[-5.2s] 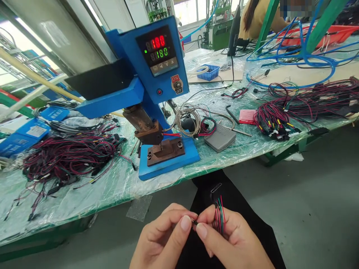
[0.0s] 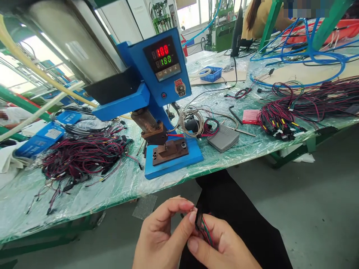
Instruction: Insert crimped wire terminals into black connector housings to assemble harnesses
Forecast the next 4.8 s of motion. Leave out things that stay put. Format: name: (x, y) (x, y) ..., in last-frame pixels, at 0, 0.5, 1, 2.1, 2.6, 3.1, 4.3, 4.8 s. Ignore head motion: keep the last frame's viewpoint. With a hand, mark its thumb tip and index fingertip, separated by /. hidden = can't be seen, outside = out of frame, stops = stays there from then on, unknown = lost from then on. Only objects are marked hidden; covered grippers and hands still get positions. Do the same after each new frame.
multicolored wire harness with black connectors: (204, 227) (202, 220) (212, 222) (219, 224) (217, 226) (217, 226) (223, 229) (223, 226)
left hand: (194, 213)/(190, 209) (188, 214)/(188, 215) (182, 213)/(178, 215) (196, 224)/(195, 223) (192, 220)/(191, 227) (183, 214)/(183, 212) (183, 214)/(180, 233) (182, 214)/(180, 230)
right hand: (186, 239)/(184, 243) (184, 229)/(193, 232) (196, 226)/(191, 216) (196, 217)/(198, 237) (195, 220)/(196, 241) (193, 220)/(193, 240) (187, 227)/(187, 235) (194, 220)/(190, 230)

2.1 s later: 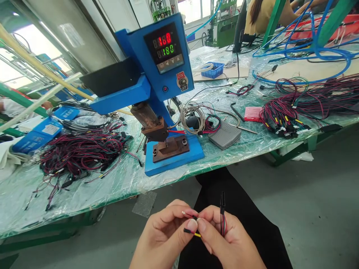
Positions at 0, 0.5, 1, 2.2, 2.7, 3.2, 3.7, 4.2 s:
multicolored wire harness with black connectors: (221, 221) (219, 223) (219, 223) (225, 226) (224, 223) (221, 224) (223, 224) (212, 240)
left hand: (198, 221)/(197, 220) (194, 217)/(192, 224) (184, 211)/(184, 209) (185, 211)/(181, 230) (183, 211)/(181, 227) (182, 212)/(180, 226) (185, 214)/(185, 231) (186, 213)/(180, 233)
right hand: (198, 214)/(199, 234) (197, 217)/(197, 238) (194, 217)/(194, 237) (189, 224)/(188, 232) (195, 217)/(191, 227) (193, 221)/(190, 231) (193, 222)/(191, 241) (191, 233)/(195, 250)

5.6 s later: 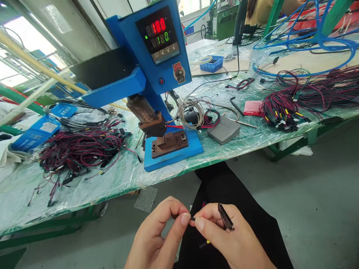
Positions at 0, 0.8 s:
left hand: (187, 212)/(186, 226) (188, 224)/(189, 223)
right hand: (194, 216)/(197, 234) (191, 219)/(202, 242)

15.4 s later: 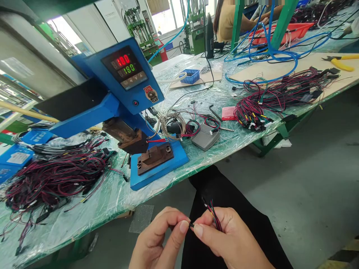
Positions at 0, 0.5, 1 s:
right hand: (191, 224)/(200, 237) (190, 220)/(194, 233) (192, 222)/(195, 231)

